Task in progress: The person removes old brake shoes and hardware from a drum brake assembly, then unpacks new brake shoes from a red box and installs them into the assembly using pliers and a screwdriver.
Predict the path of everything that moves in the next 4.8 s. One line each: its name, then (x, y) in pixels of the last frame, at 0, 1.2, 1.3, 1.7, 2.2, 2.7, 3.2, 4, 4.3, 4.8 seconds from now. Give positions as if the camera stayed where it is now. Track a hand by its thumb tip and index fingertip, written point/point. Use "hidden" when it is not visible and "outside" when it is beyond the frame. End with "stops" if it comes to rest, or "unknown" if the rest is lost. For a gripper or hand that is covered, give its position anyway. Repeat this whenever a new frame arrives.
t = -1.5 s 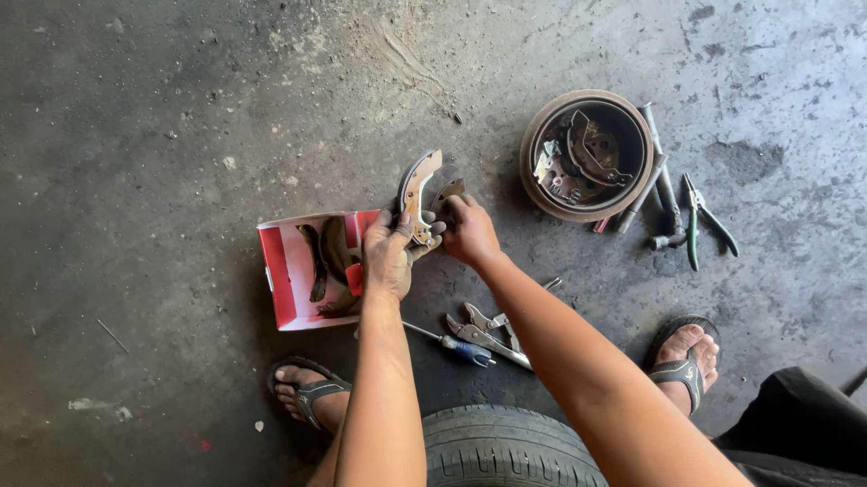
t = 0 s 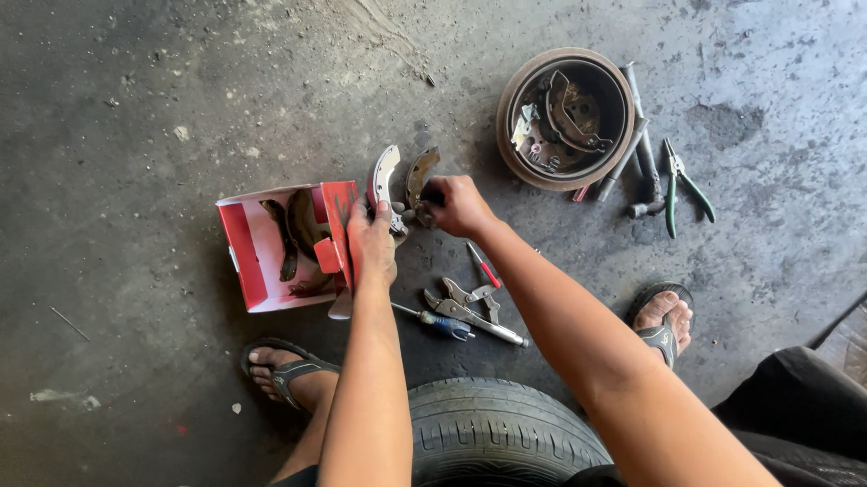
brake shoe with silver lever: (383, 187) (393, 170) (394, 171) (392, 167) (409, 169) (406, 169) (411, 167) (385, 160) (363, 153) (397, 176)
left hand: (385, 201)/(379, 194) (389, 181)/(387, 167) (390, 179)/(388, 167) (387, 179)/(385, 166) (398, 181)/(396, 166) (397, 172)/(399, 166) (366, 130)/(408, 168) (382, 132)/(374, 129) (358, 133)/(342, 126) (422, 200)/(364, 116)
right hand: (425, 205)/(423, 199) (412, 190)/(416, 195) (412, 191)/(415, 195) (407, 208)/(409, 208) (419, 186)/(424, 175) (448, 173)/(434, 103) (414, 181)/(415, 155) (419, 150)/(413, 169) (418, 147)/(406, 151) (492, 179)/(460, 157)

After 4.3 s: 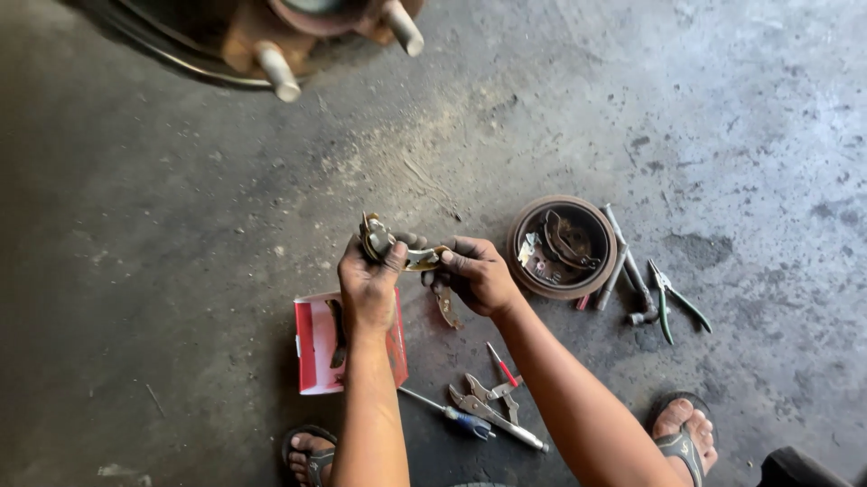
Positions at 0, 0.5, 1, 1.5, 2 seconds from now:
brake shoe with silver lever: (405, 256) (420, 256) (420, 300) (371, 245) (294, 182)
left hand: (403, 242)/(394, 238) (432, 269)/(405, 227) (427, 332)/(399, 266) (376, 252)/(356, 241) (296, 174)/(280, 171)
right hand: (441, 254)/(433, 257) (469, 259)/(453, 248) (484, 286)/(467, 275) (423, 223)/(407, 221) (379, 94)/(400, 32)

